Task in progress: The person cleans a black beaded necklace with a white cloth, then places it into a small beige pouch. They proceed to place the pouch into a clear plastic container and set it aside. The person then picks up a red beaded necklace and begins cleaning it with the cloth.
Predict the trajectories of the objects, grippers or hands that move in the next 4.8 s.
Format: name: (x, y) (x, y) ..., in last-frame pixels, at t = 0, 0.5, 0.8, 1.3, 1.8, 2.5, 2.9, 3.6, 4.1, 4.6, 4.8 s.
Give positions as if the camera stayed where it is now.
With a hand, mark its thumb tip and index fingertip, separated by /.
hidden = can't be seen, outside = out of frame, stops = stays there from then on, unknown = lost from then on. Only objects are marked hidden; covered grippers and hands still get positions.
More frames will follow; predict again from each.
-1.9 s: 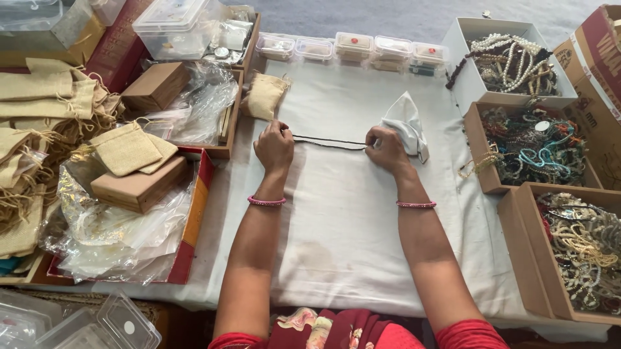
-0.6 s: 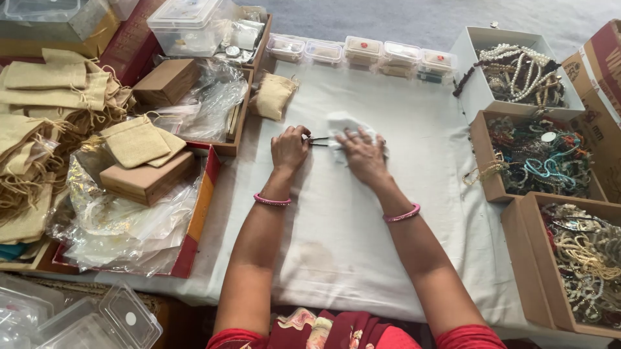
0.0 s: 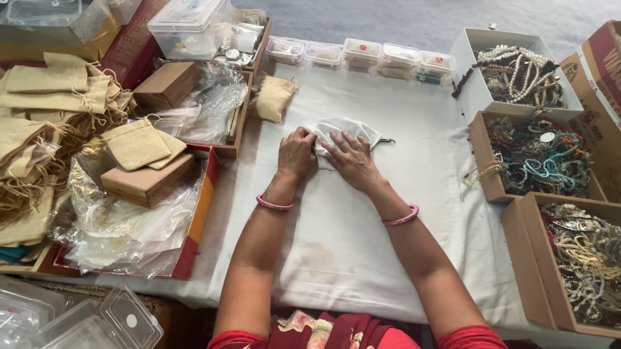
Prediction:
black beaded necklace: (384, 141) (349, 141) (371, 136) (347, 142) (341, 143) (381, 137) (353, 143) (342, 143) (382, 139) (362, 142) (346, 145)
white cleaning cloth: (343, 133) (392, 126) (328, 135) (382, 121) (363, 125) (332, 131) (392, 125) (371, 127) (329, 136) (400, 124) (352, 124)
left hand: (317, 147)/(315, 142) (324, 153)/(323, 146) (323, 153)/(319, 144) (326, 153)/(322, 148) (327, 153)/(320, 149) (324, 151)/(322, 147) (325, 149)/(325, 148) stops
right hand: (336, 151)/(331, 135) (387, 134)/(388, 127) (335, 154)/(332, 136) (381, 135)/(376, 117) (358, 141)/(360, 131) (343, 148)/(338, 136) (392, 139)/(393, 131) (372, 137)/(374, 131) (335, 156)/(335, 141) (395, 136)/(401, 129) (366, 141)/(350, 129)

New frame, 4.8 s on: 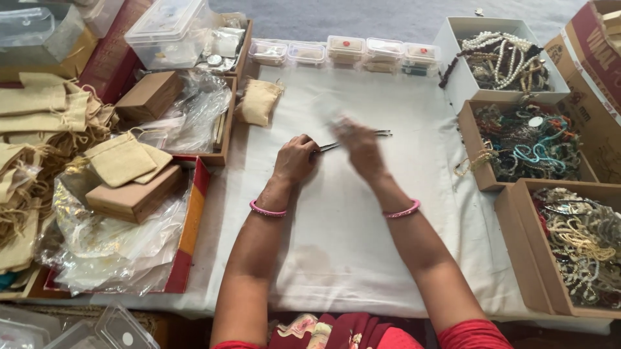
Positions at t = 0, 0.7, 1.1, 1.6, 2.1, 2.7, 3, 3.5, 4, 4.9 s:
black beaded necklace: (335, 145) (350, 141) (336, 146) (340, 143) (339, 144) (358, 143) (336, 154) (331, 151) (326, 143) (321, 151)
white cleaning cloth: (339, 124) (385, 118) (337, 111) (362, 122) (402, 134) stops
left hand: (316, 155)/(317, 151) (315, 157)/(315, 153) (308, 155)/(313, 145) (309, 156)/(313, 149) (308, 151)/(316, 142) (319, 154)/(325, 143) (324, 149)/(328, 141) (328, 156)/(327, 146) (315, 133)/(318, 141) (320, 141)/(326, 151)
right hand: (354, 140)/(337, 129) (388, 133)/(384, 128) (356, 134)/(348, 125) (376, 137)/(367, 131) (355, 138)/(357, 122) (327, 152)/(327, 147) (332, 154)/(332, 148) (335, 153)/(336, 150) (326, 153)/(332, 150) (328, 146)/(326, 140)

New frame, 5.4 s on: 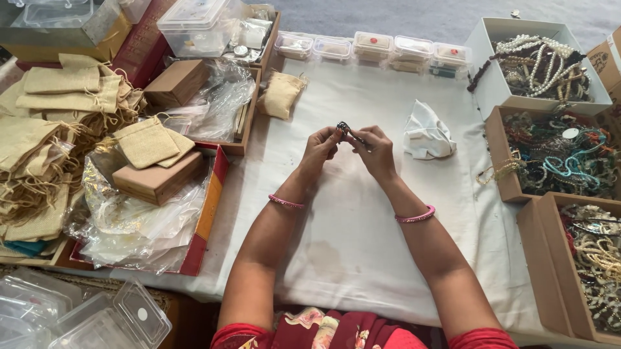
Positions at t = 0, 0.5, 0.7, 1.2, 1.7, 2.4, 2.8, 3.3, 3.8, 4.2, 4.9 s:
black beaded necklace: (348, 132) (341, 134) (342, 134) (342, 133) (347, 140) (355, 142) (365, 141) (372, 128) (394, 145) (394, 144) (341, 153)
left hand: (338, 128)/(346, 135) (335, 128)/(344, 132) (339, 132)/(342, 134) (338, 130)/(340, 137) (351, 138)/(348, 138) (345, 138)/(348, 128) (354, 149)/(356, 139) (342, 130)/(344, 144) (338, 128)/(346, 126) (344, 134)/(346, 134) (337, 128)/(344, 132)
right hand: (351, 141)/(352, 132) (345, 151)/(342, 148) (344, 154)/(341, 152) (351, 139)/(351, 137) (350, 147)/(347, 128) (348, 146)/(349, 137) (366, 132)/(365, 128) (402, 124)/(396, 121) (344, 155)/(343, 140) (340, 152)/(345, 146) (340, 158)/(342, 151)

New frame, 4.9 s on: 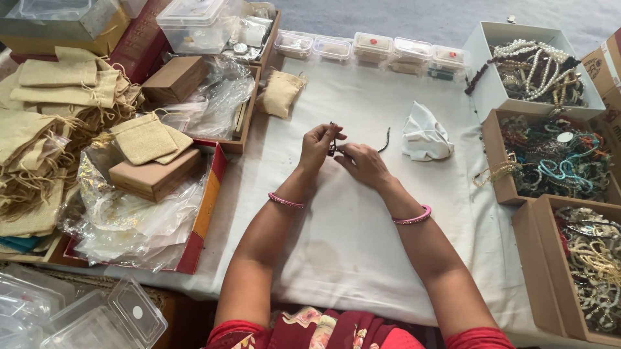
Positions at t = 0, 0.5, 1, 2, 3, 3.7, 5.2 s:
black beaded necklace: (340, 151) (363, 143) (336, 139) (345, 139) (341, 141) (346, 147) (344, 145)
left hand: (336, 126)/(343, 130) (346, 139)/(351, 147) (330, 123)/(340, 129) (339, 130)/(345, 141) (335, 126)/(341, 138) (345, 135)/(344, 146) (345, 137)/(340, 142)
right hand: (338, 156)/(341, 149) (349, 139)/(358, 137) (340, 151)/(339, 142) (351, 139)/(350, 134) (348, 147)/(349, 140) (354, 141)/(356, 135) (355, 137)/(355, 136)

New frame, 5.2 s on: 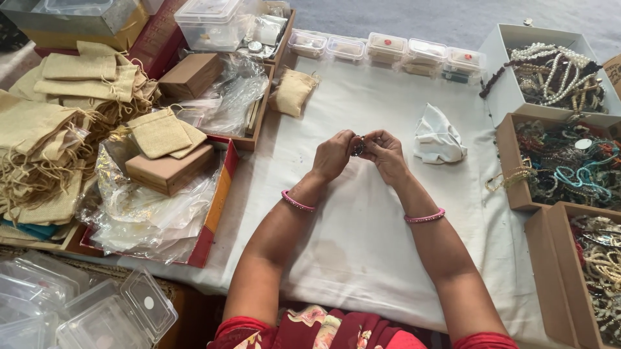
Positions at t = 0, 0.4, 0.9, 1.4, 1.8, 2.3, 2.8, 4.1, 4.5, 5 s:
black beaded necklace: (356, 145) (355, 143) (357, 144) (348, 142) (346, 137) (353, 141) (354, 135) (353, 139) (350, 143) (349, 146)
left hand: (357, 137)/(352, 142) (354, 132)/(350, 139) (357, 134)/(354, 140) (351, 130)/(347, 138) (342, 123)/(343, 134) (349, 128)/(349, 136) (348, 125)/(354, 130) (332, 139)/(329, 128) (197, 131)/(196, 127) (154, 208)/(147, 205)
right hand: (368, 138)/(367, 137) (364, 140)/(365, 134) (366, 141)/(372, 137) (351, 151)/(355, 142) (348, 153)/(348, 146) (352, 149)/(360, 145) (361, 139)/(361, 126) (361, 137)/(360, 129) (358, 140)/(357, 132) (357, 143)/(356, 134)

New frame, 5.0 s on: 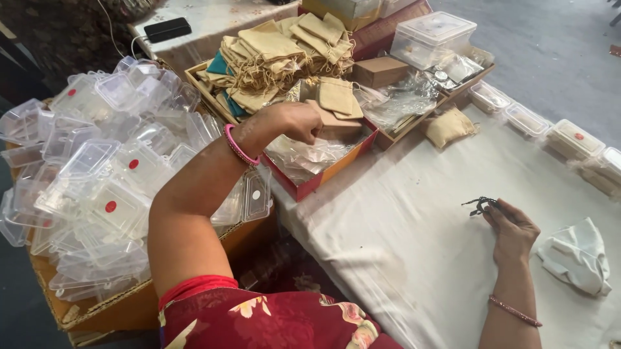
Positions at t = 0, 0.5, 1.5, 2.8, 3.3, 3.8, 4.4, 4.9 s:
black beaded necklace: (482, 205) (483, 202) (478, 218) (482, 221) (478, 216) (493, 212) (483, 213) (478, 218)
small clear plastic bag: (316, 142) (371, 162) (480, 204) (473, 207) (474, 210) (471, 202) (474, 213) (474, 217)
left hand: (308, 145)/(305, 140) (415, 108)/(411, 110) (479, 203)/(476, 200) (470, 232)/(492, 202) (472, 221)/(488, 204) (468, 204)/(479, 195) (476, 212)/(481, 202) (470, 213)/(482, 203)
right hand: (493, 207)/(498, 199) (492, 205)/(496, 196) (488, 215)/(483, 200) (489, 218)/(486, 207) (489, 226)/(479, 210) (502, 213)/(507, 201) (489, 213)/(493, 203) (483, 210)/(488, 205)

